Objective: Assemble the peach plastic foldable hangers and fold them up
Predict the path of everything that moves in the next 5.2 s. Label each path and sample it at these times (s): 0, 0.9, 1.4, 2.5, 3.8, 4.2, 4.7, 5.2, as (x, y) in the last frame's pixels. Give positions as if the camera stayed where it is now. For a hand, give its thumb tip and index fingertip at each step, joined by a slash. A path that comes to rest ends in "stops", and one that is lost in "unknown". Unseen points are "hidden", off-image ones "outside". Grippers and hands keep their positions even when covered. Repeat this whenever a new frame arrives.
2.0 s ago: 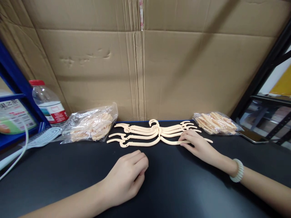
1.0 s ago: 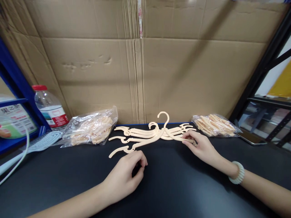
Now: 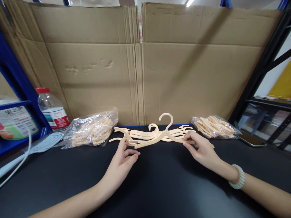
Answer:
peach plastic foldable hanger: (165, 133) (159, 133) (159, 133) (161, 134) (160, 139) (159, 134) (162, 141) (160, 170)
left hand: (139, 152)/(131, 136) (139, 147)/(141, 155) (140, 147)/(140, 157) (139, 147)/(139, 156) (141, 148)/(138, 150) (141, 149)/(137, 152) (141, 149)/(139, 152) (150, 153)/(149, 154)
right hand: (185, 141)/(186, 143) (184, 144)/(177, 141) (191, 138)/(183, 135) (197, 137)/(186, 133) (185, 140)/(181, 133) (187, 137)/(186, 131) (191, 132)/(191, 134) (176, 162)/(173, 157)

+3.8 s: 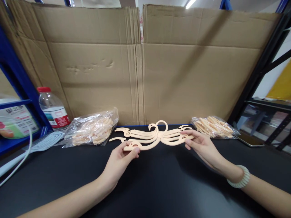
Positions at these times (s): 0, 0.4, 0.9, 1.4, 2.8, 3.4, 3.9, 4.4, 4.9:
peach plastic foldable hanger: (160, 139) (159, 134) (162, 140) (159, 169) (160, 169) (158, 169) (156, 162) (155, 161) (154, 161)
left hand: (141, 147)/(139, 149) (141, 148)/(137, 151) (141, 148)/(139, 151) (150, 152)/(149, 153) (155, 157)/(154, 156) (152, 160)/(152, 151) (147, 172)/(155, 163) (149, 172)/(156, 165) (143, 168)/(152, 158)
right hand: (184, 139)/(180, 133) (187, 137)/(186, 131) (190, 132)/(190, 134) (176, 161)/(172, 156) (175, 182)/(161, 162) (174, 173)/(160, 162) (173, 175)/(161, 162) (174, 178)/(159, 167) (175, 174)/(161, 157)

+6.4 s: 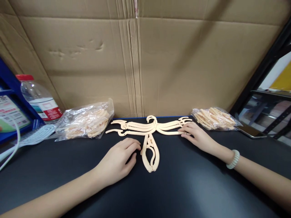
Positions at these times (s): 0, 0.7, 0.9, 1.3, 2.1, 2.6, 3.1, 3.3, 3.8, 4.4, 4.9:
peach plastic foldable hanger: (156, 129) (162, 115) (163, 111) (164, 109) (153, 120) (152, 122) (152, 122) (151, 120) (154, 125) (159, 148) (153, 157)
left hand: (134, 153)/(142, 152) (129, 145)/(138, 150) (127, 145)/(133, 156) (124, 140)/(128, 133) (132, 143)/(134, 126) (135, 139)/(136, 142) (135, 140)/(135, 145) (135, 140)/(135, 145) (135, 139)/(134, 143) (137, 141)/(134, 145) (141, 145)/(142, 147)
right hand: (182, 134)/(178, 133) (186, 126)/(185, 126) (188, 125)/(187, 124) (189, 124)/(186, 122) (186, 130)/(182, 129) (190, 131)/(179, 129) (191, 131)/(179, 127) (189, 131)/(180, 124) (187, 129)/(183, 123) (188, 127)/(187, 124) (175, 154)/(168, 150)

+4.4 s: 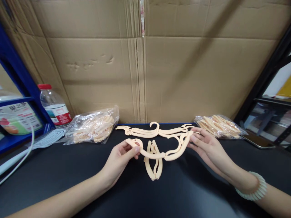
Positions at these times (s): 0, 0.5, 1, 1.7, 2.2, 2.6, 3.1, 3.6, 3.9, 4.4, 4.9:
peach plastic foldable hanger: (154, 163) (154, 163) (154, 163) (154, 163) (154, 163) (154, 163) (154, 163) (154, 163) (154, 163) (150, 159) (147, 159)
peach plastic foldable hanger: (164, 154) (158, 162) (159, 169) (160, 167) (159, 163) (158, 163) (159, 166) (164, 167) (174, 158) (168, 161) (165, 160)
left hand: (142, 146)/(139, 150) (146, 151)/(146, 153) (150, 159)/(149, 152) (151, 166)/(149, 162) (151, 165)/(155, 161) (150, 165)/(155, 160) (152, 168)/(148, 160) (149, 167)/(155, 155) (149, 172)/(160, 161) (152, 186)/(164, 175) (148, 178)/(161, 169)
right hand: (191, 135)/(191, 131) (179, 161)/(171, 157) (181, 181)/(164, 161) (186, 198)/(164, 160) (188, 200)/(165, 157) (187, 203)/(165, 160) (186, 201)/(164, 163) (183, 182)/(165, 161) (177, 154)/(170, 149) (175, 178)/(165, 156) (175, 175)/(163, 162)

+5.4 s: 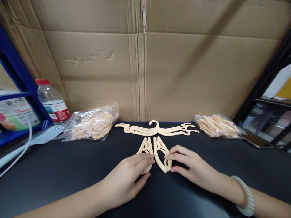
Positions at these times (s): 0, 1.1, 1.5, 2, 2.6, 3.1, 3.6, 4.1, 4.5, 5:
peach plastic foldable hanger: (157, 131) (157, 131) (158, 131) (159, 130) (172, 112) (161, 127) (160, 128) (160, 128) (159, 126) (161, 130)
left hand: (148, 173)/(159, 163) (139, 148)/(143, 145) (139, 148)/(144, 146) (139, 148)/(143, 145) (133, 138)/(132, 134) (136, 142)/(135, 129) (137, 144)/(139, 136) stops
right hand: (171, 169)/(162, 160) (186, 135)/(181, 130) (185, 136)/(178, 132) (184, 136)/(183, 138) (197, 127)/(193, 126) (192, 136)/(188, 137) (191, 137)/(186, 136) (197, 136)/(187, 134) (190, 137)/(187, 129) (190, 134)/(186, 128)

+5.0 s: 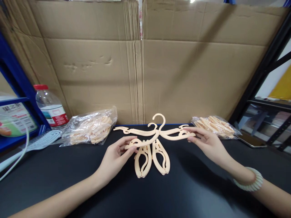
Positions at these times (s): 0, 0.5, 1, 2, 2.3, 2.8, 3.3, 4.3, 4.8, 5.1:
peach plastic foldable hanger: (143, 160) (143, 160) (143, 160) (143, 160) (143, 160) (143, 160) (138, 155) (134, 156) stops
peach plastic foldable hanger: (161, 158) (161, 158) (161, 158) (161, 158) (161, 158) (161, 158) (155, 158) (151, 155) stops
peach plastic foldable hanger: (159, 133) (164, 173) (160, 171) (160, 165) (162, 174) (180, 153) (172, 157) (168, 155) stops
left hand: (137, 146)/(137, 139) (150, 157)/(147, 160) (150, 158)/(147, 154) (153, 164)/(152, 155) (153, 169)/(154, 162) (151, 180)/(163, 167) (154, 194)/(163, 165) (131, 144)/(133, 144) stops
right hand: (187, 136)/(183, 130) (181, 150)/(184, 146) (177, 181)/(160, 168) (180, 190)/(163, 171) (181, 191)/(164, 174) (179, 149)/(175, 151) (181, 177)/(168, 157) (183, 140)/(177, 131) (183, 137)/(178, 132) (184, 136)/(179, 133)

